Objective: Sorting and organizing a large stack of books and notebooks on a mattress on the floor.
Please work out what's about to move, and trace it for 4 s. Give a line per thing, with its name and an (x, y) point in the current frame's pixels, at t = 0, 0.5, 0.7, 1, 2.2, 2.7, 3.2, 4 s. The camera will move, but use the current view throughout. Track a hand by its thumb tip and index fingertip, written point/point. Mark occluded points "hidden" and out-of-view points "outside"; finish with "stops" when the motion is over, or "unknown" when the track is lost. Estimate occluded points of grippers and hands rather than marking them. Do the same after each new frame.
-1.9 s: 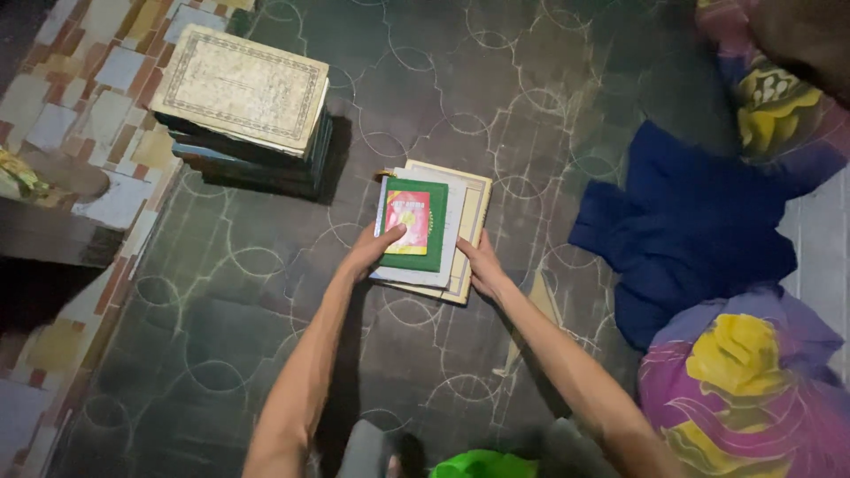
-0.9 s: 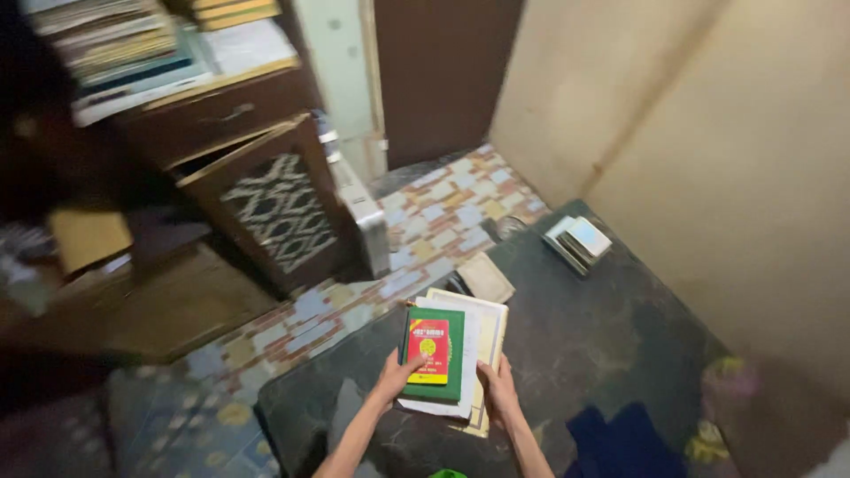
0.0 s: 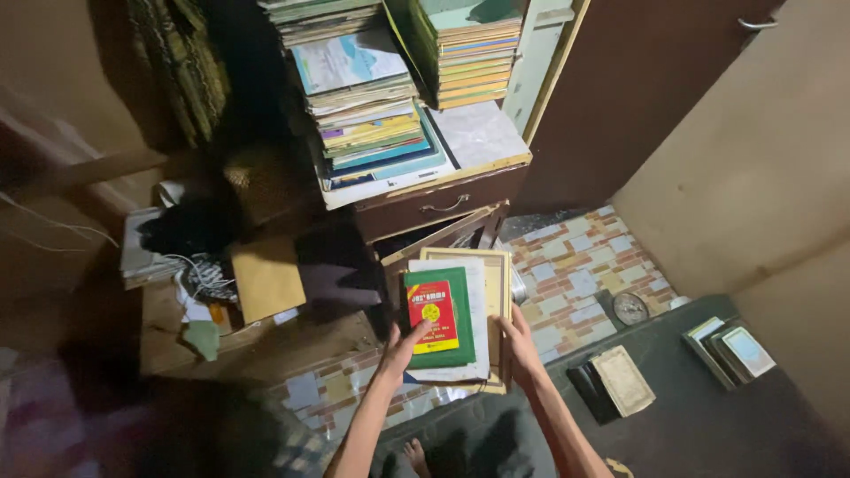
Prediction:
bundle of books topped with red booklet: (449, 320) (471, 210) (485, 160) (477, 141) (472, 126) (478, 110) stops
tall stack of colorful books: (471, 56) (471, 56) (471, 56) (471, 56) (471, 56) (471, 56) (457, 37) (450, 44)
green patterned book: (467, 13) (467, 13) (467, 13) (467, 13) (467, 13) (467, 13) outside outside
left hand: (426, 321)/(416, 309) (451, 220)/(421, 220) (468, 165)/(429, 179) (468, 139)/(424, 157) (508, 170)/(488, 127) (491, 137)/(459, 112) (470, 53)/(446, 18) (442, 24)/(410, 27)
right hand: (497, 315)/(496, 297) (514, 204)/(509, 192) (521, 143)/(513, 140) (502, 125)/(495, 130) (486, 131)/(483, 117) (495, 97)/(491, 97) (501, 41)/(489, 40) (496, 45)/(486, 44)

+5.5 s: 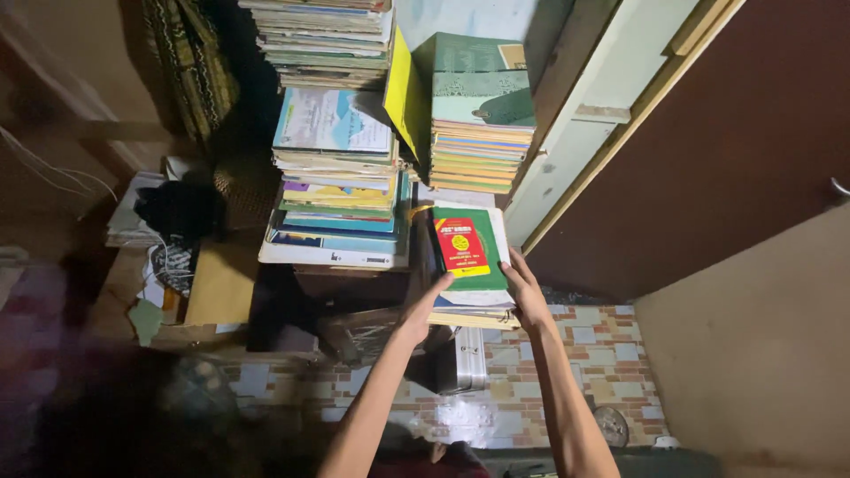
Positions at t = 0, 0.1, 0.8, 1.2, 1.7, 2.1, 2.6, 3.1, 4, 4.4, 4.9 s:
bundle of books topped with red booklet: (467, 259) (464, 261) (284, 145) (308, 109) (308, 89) (308, 89) (308, 89) (308, 89) (308, 89) (308, 89) hidden
tall stack of colorful books: (481, 127) (481, 127) (481, 127) (481, 127) (481, 127) (485, 114) (481, 131) (487, 127) (486, 144) (499, 163) (595, 314)
green patterned book: (482, 81) (482, 81) (482, 81) (482, 81) (482, 81) (494, 48) (490, 71) (497, 66) (494, 84) (516, 89) (652, 238)
left hand: (450, 278)/(437, 260) (443, 281)/(431, 260) (312, 162)/(282, 173) (349, 135)/(358, 150) (424, 189)/(422, 192) (443, 138)/(425, 129) (418, 122)/(438, 124) (421, 119)/(446, 121) (423, 135)/(449, 143) (425, 148)/(449, 155) (533, 235)/(554, 249)
right hand: (504, 264)/(503, 249) (506, 269)/(505, 251) (476, 246)/(469, 228) (472, 243)/(466, 231) (524, 218)/(523, 210) (538, 152)/(512, 156) (528, 150)/(509, 148) (525, 152)/(510, 149) (538, 160)/(524, 154) (550, 190)/(538, 186) (623, 347)/(611, 334)

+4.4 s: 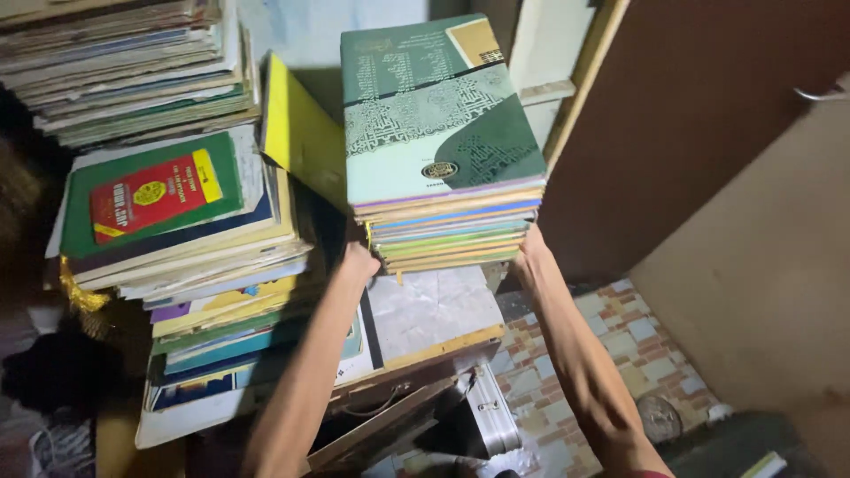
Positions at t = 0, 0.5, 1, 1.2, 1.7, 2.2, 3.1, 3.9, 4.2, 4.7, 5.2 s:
tall stack of colorful books: (445, 193) (613, 331) outside outside outside outside outside outside outside outside outside
green patterned book: (438, 110) (647, 236) outside outside outside outside outside outside outside outside outside
left hand: (357, 203)/(387, 202) (512, 269)/(540, 275) (670, 424)/(686, 446) (686, 471)/outside outside outside outside outside outside outside outside
right hand: (509, 206)/(495, 204) (647, 356)/(628, 343) outside outside outside outside outside outside outside outside outside

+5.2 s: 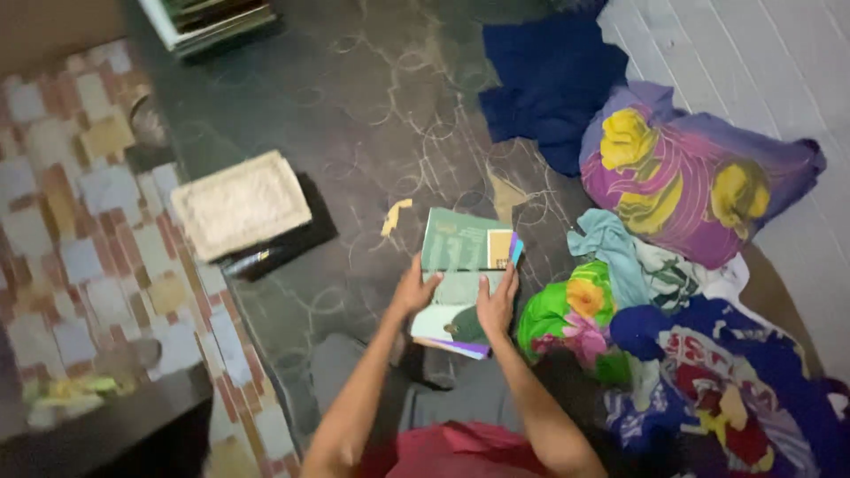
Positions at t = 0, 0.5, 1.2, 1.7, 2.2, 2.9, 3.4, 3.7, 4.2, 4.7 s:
tall stack of colorful books: (465, 285) (474, 278) (466, 271) (467, 261) (471, 254) (471, 269) (469, 277) (482, 274) (486, 282) (480, 283)
green patterned book: (462, 276) (377, 292) (378, 172) (387, 163) (399, 168) hidden hidden hidden hidden hidden
purple and olive book: hidden (476, 286) (469, 266) (470, 249) (458, 253) (389, 171) (396, 186) (405, 185) hidden hidden
turquoise book: hidden hidden hidden hidden (513, 227) (472, 267) (470, 274) (473, 268) (410, 187) (398, 181)
left hand: (440, 272)/(425, 247) (351, 290)/(337, 272) (352, 173)/(345, 159) (369, 172)/(343, 154) (422, 260)/(414, 243) (360, 183)/(350, 172) (376, 210)/(353, 199) (440, 284)/(429, 262) (385, 201)/(375, 185) (371, 194)/(357, 176)
right hand: (482, 275)/(511, 259) (476, 321)/(493, 295) (487, 298)/(521, 272) (482, 287)/(514, 262) (477, 276)/(509, 253) (485, 299)/(519, 276) (484, 304)/(513, 279) (488, 303)/(519, 278) (504, 307)/(522, 288) (498, 311)/(516, 290)

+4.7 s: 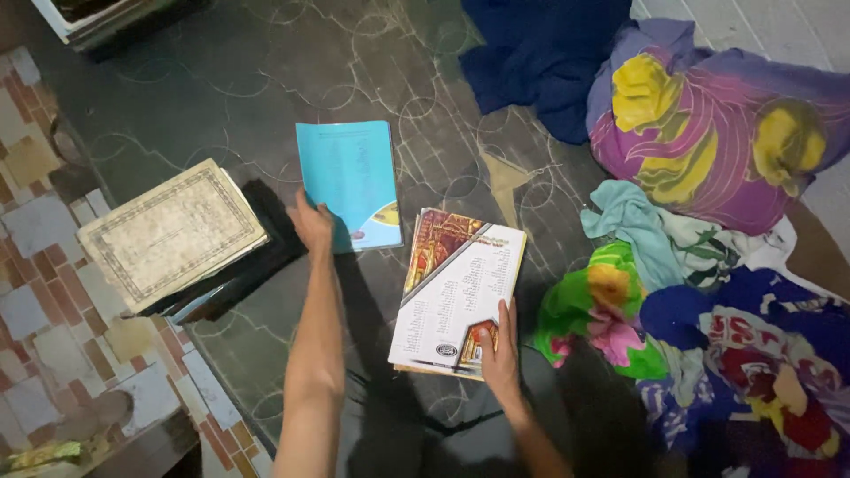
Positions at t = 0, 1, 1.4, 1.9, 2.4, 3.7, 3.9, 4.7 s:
tall stack of colorful books: (457, 297) (468, 294) (465, 289) (471, 295) (477, 291) (485, 269) (486, 274) (482, 277)
white book with red-brown corners: (458, 295) (366, 205) (353, 188) (365, 206) hidden hidden hidden hidden
yellow and brown book: hidden (511, 385) (494, 294) (527, 352) (382, 221) (399, 236) (399, 236) hidden
white and dark book with black calligraphy: hidden hidden hidden hidden (477, 287) (466, 258) (427, 197) (367, 171)
tan and cream book: hidden hidden hidden hidden hidden (529, 232) (486, 277) (482, 277)
left hand: (321, 205)/(300, 186) (341, 230)/(322, 213) (332, 204)/(309, 193) (441, 306)/(418, 280) (343, 217)/(334, 204) (429, 284)/(414, 267) (387, 228)/(374, 216) (365, 205)/(334, 193)
right hand: (483, 331)/(502, 301) (494, 320)/(513, 289) (494, 319)/(510, 289) (498, 325)/(526, 294) (510, 318)/(531, 290) (487, 288)/(505, 259) (471, 256)/(489, 220) (411, 225)/(413, 202)

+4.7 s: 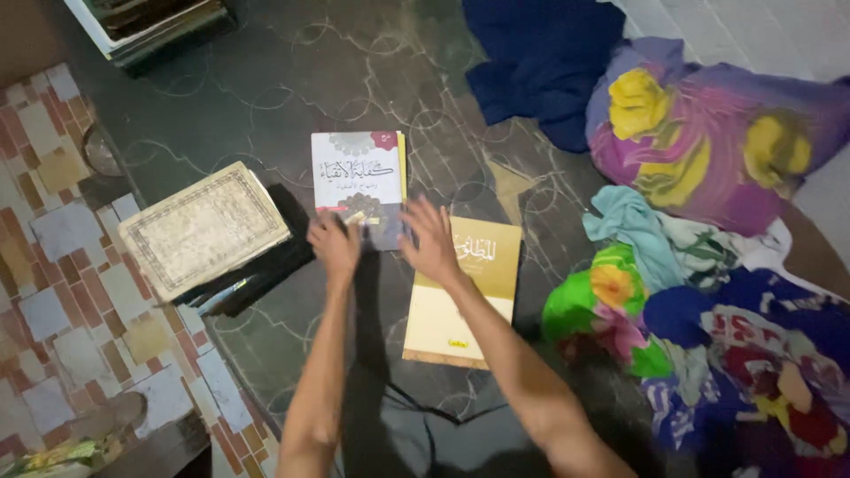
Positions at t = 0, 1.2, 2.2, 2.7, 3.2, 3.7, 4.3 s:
tall stack of colorful books: (464, 292) (456, 271) (458, 290) (458, 294) (453, 293) (453, 296) (444, 271)
tan and cream book: (464, 292) (351, 178) (353, 196) hidden hidden hidden hidden
yellow, cream and olive book: hidden (456, 270) (444, 286) (356, 185) (355, 189) (355, 210) (355, 210)
shiny blue book: hidden hidden (496, 245) (458, 293) (453, 292) (446, 303) (369, 193)
left hand: (355, 220)/(325, 208) (324, 197)/(315, 189) (407, 305)/(391, 283) (330, 216)/(315, 202) (339, 222)/(320, 210) (421, 323)/(399, 296) (347, 224)/(322, 205)
right hand: (398, 241)/(400, 219) (469, 285)/(493, 258) (462, 311)/(486, 276) (457, 296)/(471, 271) (457, 296)/(469, 271) (468, 315)/(487, 293) (451, 272)/(474, 247)

